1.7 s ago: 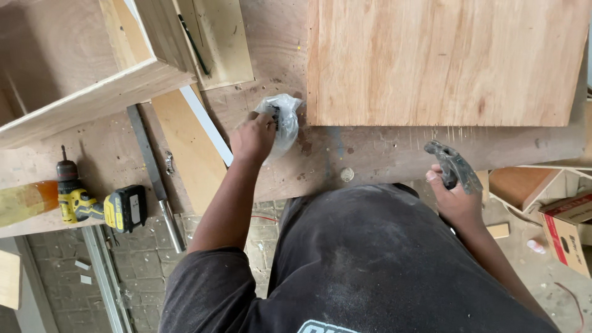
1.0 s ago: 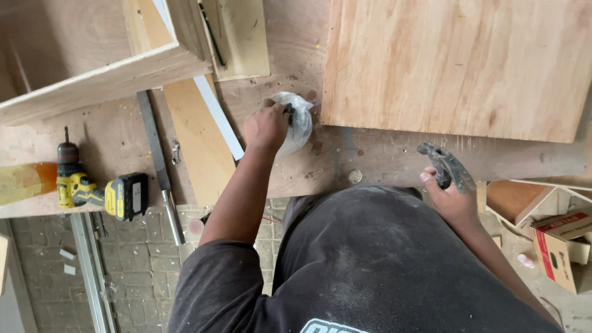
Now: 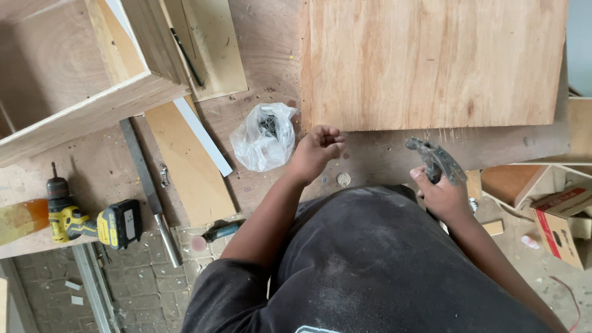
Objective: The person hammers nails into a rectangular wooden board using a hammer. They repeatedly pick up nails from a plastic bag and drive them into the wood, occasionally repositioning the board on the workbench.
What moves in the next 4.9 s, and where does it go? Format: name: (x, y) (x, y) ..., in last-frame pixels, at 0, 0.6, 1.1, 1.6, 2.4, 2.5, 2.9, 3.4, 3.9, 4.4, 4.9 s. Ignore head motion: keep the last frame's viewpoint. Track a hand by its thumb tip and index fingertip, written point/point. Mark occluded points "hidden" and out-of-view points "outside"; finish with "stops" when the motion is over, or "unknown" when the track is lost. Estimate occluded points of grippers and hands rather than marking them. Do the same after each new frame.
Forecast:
claw hammer with black handle: (434, 170) (424, 157) (395, 149) (389, 142) (386, 141) (385, 141) (387, 143) (395, 132) (537, 70) (507, 114) (552, 78)
rectangular plywood box panel: (432, 56) (432, 56) (432, 56) (432, 56) (432, 56) (432, 56) (432, 56) (432, 56) (420, 61) (419, 84) (401, 111)
left hand: (342, 142)/(338, 134) (356, 130)/(357, 126) (356, 129)/(355, 126) (358, 129)/(354, 126) (358, 130)/(354, 124) (358, 129)/(354, 125) (358, 130)/(353, 125) (355, 135)/(350, 123) (337, 147)/(327, 133) (351, 211)/(336, 208) (350, 203)/(333, 198)
right hand: (414, 168)/(416, 174) (412, 170)/(407, 167) (392, 158)/(396, 142) (386, 155)/(390, 135) (381, 152)/(383, 131) (380, 150)/(383, 130) (378, 151)/(381, 134) (385, 144)/(398, 138) (520, 77)/(528, 74) (499, 123)/(506, 114) (518, 90)/(545, 93)

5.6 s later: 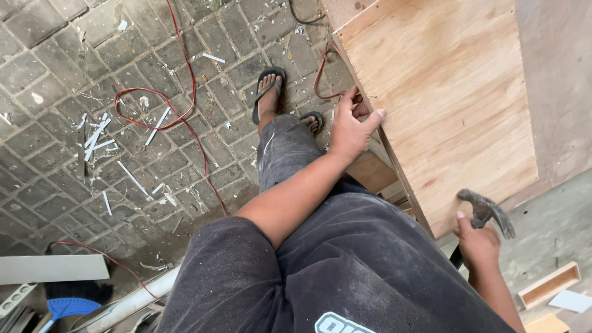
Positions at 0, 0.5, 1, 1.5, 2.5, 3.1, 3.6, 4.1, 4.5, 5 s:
claw hammer with black handle: (479, 220) (475, 218) (459, 166) (409, 125) (399, 123) (398, 122) (398, 117) (399, 121) (416, 118) (423, 117)
rectangular plywood box panel: (442, 102) (436, 95) (443, 85) stops
left hand: (382, 111)/(358, 85) (353, 92)/(357, 94) (359, 103)/(357, 102) (364, 101)/(366, 102) (363, 99)/(367, 101) (366, 103)/(369, 104) (365, 101)/(370, 99) (367, 104)/(369, 106) (376, 91)/(363, 84) (382, 93)/(363, 84)
right hand: (460, 210)/(462, 231) (455, 211)/(450, 242) (444, 166)/(440, 162) (403, 133)/(396, 141) (397, 133)/(389, 138) (395, 131)/(387, 131) (395, 133)/(387, 131) (397, 135)/(388, 138) (411, 126)/(399, 128) (421, 123)/(412, 120)

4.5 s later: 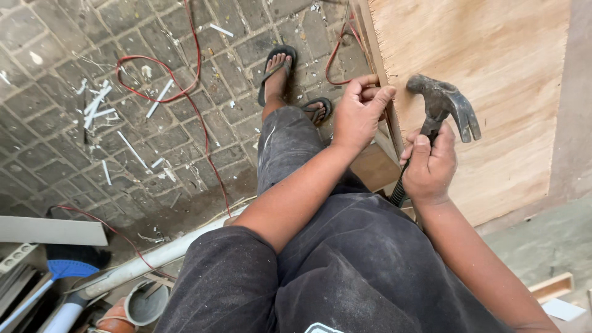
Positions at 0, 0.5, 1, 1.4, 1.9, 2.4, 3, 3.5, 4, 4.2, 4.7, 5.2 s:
claw hammer with black handle: (432, 124) (440, 124) (443, 120) (432, 125) (436, 101) (425, 101) (425, 95) (424, 98) (445, 110) (490, 159) (487, 245) (470, 234)
rectangular plywood box panel: (472, 85) (472, 85) (472, 85) (472, 85) (472, 85) (472, 85) (472, 85) (472, 85) (471, 98) (479, 93) (489, 99) (489, 109)
left hand: (391, 88)/(377, 79) (398, 92)/(377, 80) (398, 102)/(391, 63) (384, 78)/(409, 45) (382, 63)/(410, 39) (380, 57)/(409, 40) (374, 70)/(411, 40) (372, 49)/(416, 21) (386, 106)/(414, 31) (411, 105)/(428, 34) (445, 125)/(473, 102) outside
right hand: (426, 133)/(412, 134) (437, 130)/(428, 126) (435, 131)/(433, 120) (421, 136)/(434, 113) (422, 126)/(448, 99) (419, 128)/(441, 95) (417, 126)/(435, 96) (417, 130)/(431, 98) (435, 130)/(455, 99) (472, 167)/(486, 157) (483, 238)/(487, 240) (467, 221)/(467, 226)

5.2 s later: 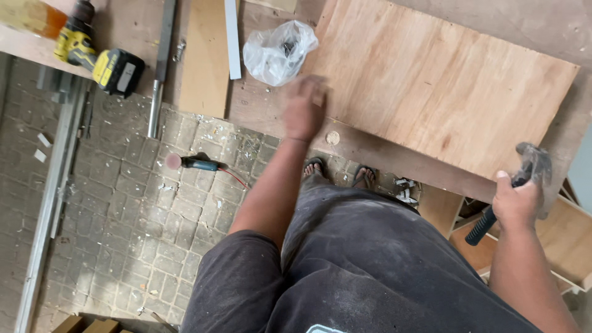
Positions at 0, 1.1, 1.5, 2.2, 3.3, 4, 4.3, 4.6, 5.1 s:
claw hammer with black handle: (523, 178) (520, 177) (521, 178) (534, 187) (486, 184) (452, 173) (451, 173) (455, 172) (460, 171)
rectangular plywood box panel: (442, 85) (427, 84) (427, 88) (428, 85) (419, 91) stops
left hand: (326, 90)/(324, 79) (270, 64)/(274, 60) (270, 65)/(274, 60) (423, 144)/(428, 138) (424, 151)/(424, 149) stops
right hand: (503, 171)/(515, 174) (506, 171)/(508, 180) (506, 171)/(510, 176) (519, 179)/(519, 186) (478, 191)/(474, 188) (447, 186)/(457, 164) (445, 186)/(454, 165) (443, 181)/(457, 160) (443, 170)/(454, 153)

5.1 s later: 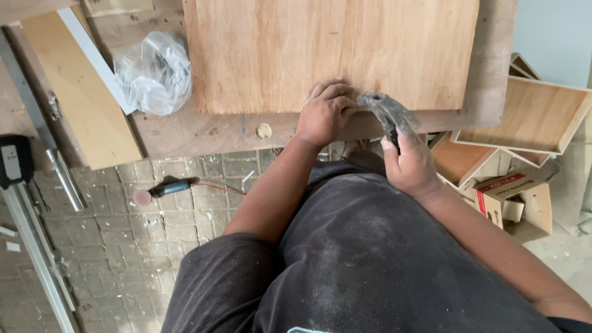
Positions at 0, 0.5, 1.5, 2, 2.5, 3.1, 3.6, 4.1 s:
claw hammer with black handle: (390, 126) (390, 125) (372, 121) (378, 121) (483, 79) (450, 113) (459, 4) (461, 31)
rectangular plywood box panel: (331, 41) (331, 41) (331, 41) (331, 41) (344, 47) (345, 53) (350, 37) (345, 51)
left hand: (354, 107)/(352, 104) (355, 106)/(348, 105) (349, 111)/(343, 95) (334, 110)/(337, 95) (305, 118)/(301, 119) (327, 136)/(323, 132) (344, 150)/(346, 141) (331, 145)/(343, 134)
right hand: (373, 132)/(378, 108) (385, 133)/(388, 112) (365, 132)/(370, 108) (375, 132)/(381, 116) (463, 84)/(470, 78) (437, 122)/(421, 109) (436, 27)/(442, 3) (439, 52)/(443, 26)

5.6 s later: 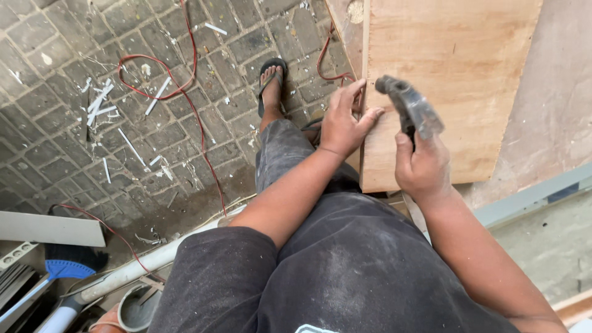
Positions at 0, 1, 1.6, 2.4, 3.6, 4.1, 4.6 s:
claw hammer with black handle: (410, 120) (398, 100) (448, 113) (500, 223) (472, 222) (471, 228) (468, 229)
rectangular plywood box panel: (442, 72) (442, 70) (448, 71) (551, 30) (574, 24) stops
left hand: (381, 113)/(363, 82) (379, 110)/(357, 95) (378, 89)/(368, 85) (468, 19)/(458, 38) outside outside outside
right hand: (399, 132)/(405, 114) (391, 116)/(396, 115) (442, 125)/(455, 102) (495, 224)/(490, 218) (467, 218)/(458, 211) (466, 225)/(454, 220) (461, 228)/(449, 224)

